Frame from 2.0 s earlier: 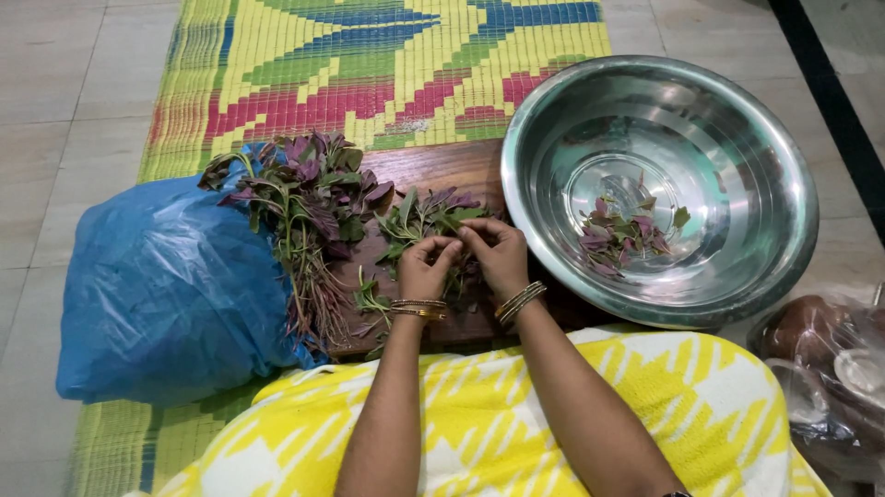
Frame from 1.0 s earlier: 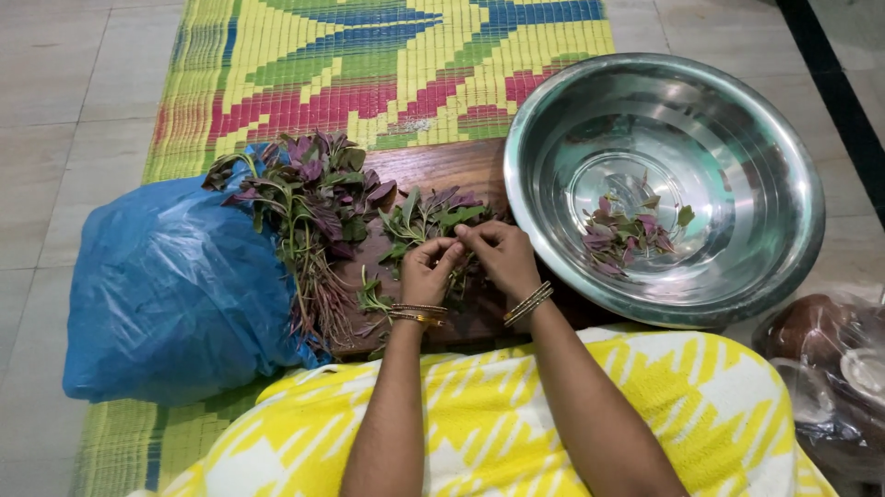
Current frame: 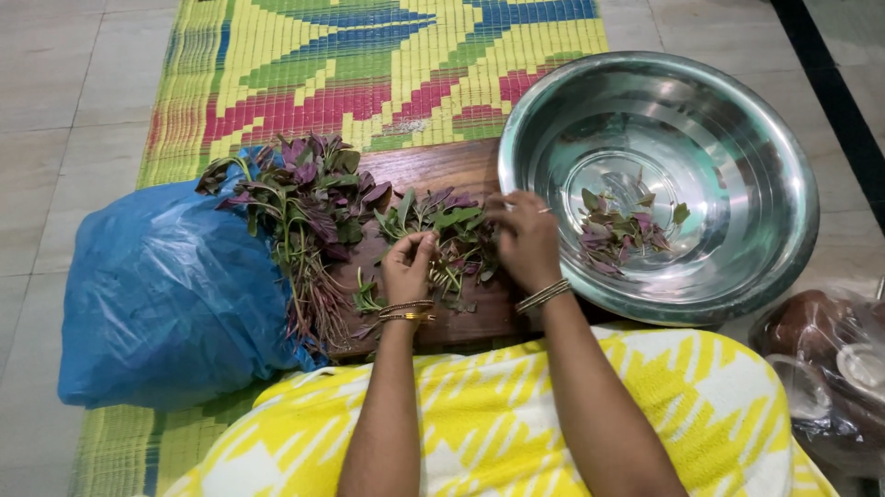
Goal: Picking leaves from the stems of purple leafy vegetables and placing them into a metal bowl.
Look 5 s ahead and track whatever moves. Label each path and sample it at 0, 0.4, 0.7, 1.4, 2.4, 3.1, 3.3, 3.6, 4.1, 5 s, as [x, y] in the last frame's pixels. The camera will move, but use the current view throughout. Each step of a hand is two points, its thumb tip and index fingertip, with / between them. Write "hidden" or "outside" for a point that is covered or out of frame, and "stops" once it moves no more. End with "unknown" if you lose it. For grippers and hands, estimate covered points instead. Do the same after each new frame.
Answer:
leafy amaranth sprig: [430, 240] [430, 241] [422, 239] [446, 243] [442, 242] [426, 237] [448, 242] [429, 240] hidden hidden
leafy amaranth sprig: hidden hidden hidden hidden hidden hidden hidden hidden [414, 227] [435, 226]
left hand: [431, 236]/[436, 236] [429, 235]/[434, 234] [419, 232]/[425, 231] [441, 241]/[444, 236] [434, 242]/[438, 236] [423, 233]/[425, 232] [442, 243]/[441, 239] [430, 239]/[434, 239] [433, 260]/[421, 237] [440, 254]/[437, 246]
right hand: [504, 224]/[488, 219] [496, 240]/[473, 225] [556, 201]/[570, 175] [451, 248]/[453, 243] [442, 261]/[440, 249] [575, 199]/[598, 169] [456, 242]/[453, 234] [539, 202]/[533, 201] [449, 271]/[438, 259] [448, 246]/[442, 238]

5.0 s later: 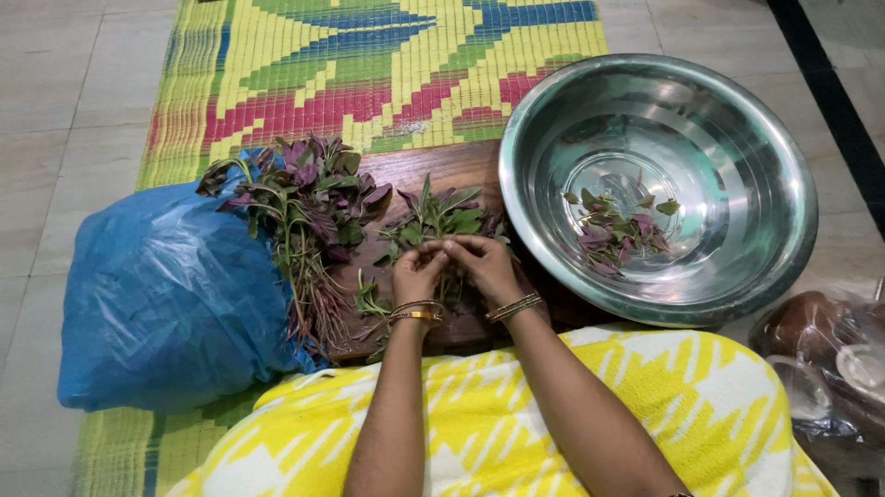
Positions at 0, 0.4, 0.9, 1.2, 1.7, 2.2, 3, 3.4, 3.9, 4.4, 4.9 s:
leafy amaranth sprig: [437, 226] [389, 224] [427, 243] [426, 244] [411, 230] [450, 223] [436, 236] [429, 244] [439, 242] [433, 250] [425, 247]
left hand: [442, 254]/[438, 246] [416, 241]/[412, 242] [448, 252]/[443, 246] [451, 255]/[453, 256] [426, 248]/[424, 247] [446, 246]/[450, 237] [444, 244]/[440, 243] [434, 240]/[435, 242] [440, 239]/[434, 237] [441, 256]/[437, 239] [429, 249]/[426, 236]
right hand: [449, 246]/[444, 238] [455, 244]/[453, 246] [457, 245]/[456, 235] [461, 243]/[458, 235] [502, 209]/[500, 202] [485, 220]/[482, 217] [455, 244]/[452, 239] [450, 253]/[452, 246] [455, 248]/[462, 219] [442, 254]/[438, 236] [493, 213]/[489, 201]

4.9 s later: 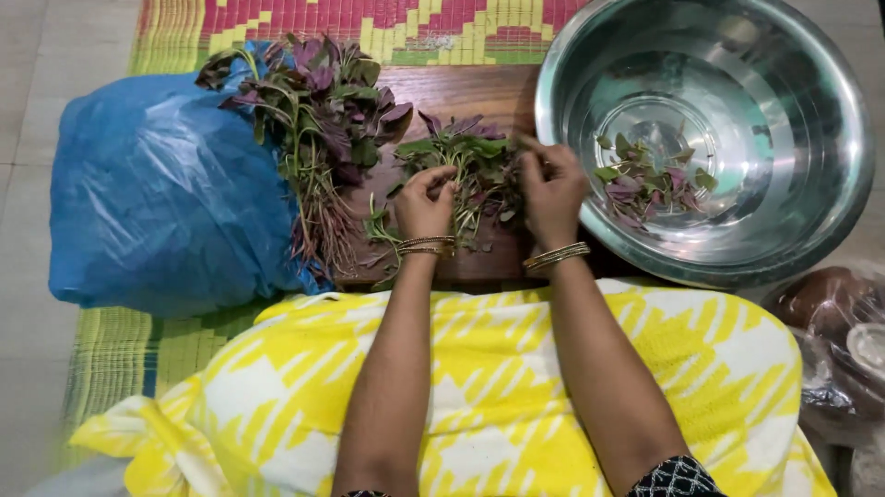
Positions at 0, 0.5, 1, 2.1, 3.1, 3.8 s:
leafy amaranth sprig: hidden [462, 147] [447, 114] [448, 136] [441, 147] [448, 155]
left hand: [452, 184]/[451, 170] [449, 179]/[437, 160] [448, 133]/[447, 123] [447, 148]/[446, 152] [455, 154]/[450, 153] [458, 165]/[458, 162]
right hand: [527, 153]/[525, 139] [524, 145]/[519, 140] [458, 127]/[449, 130] [475, 129]/[468, 135] [508, 123]/[499, 130] [472, 159]/[470, 159]

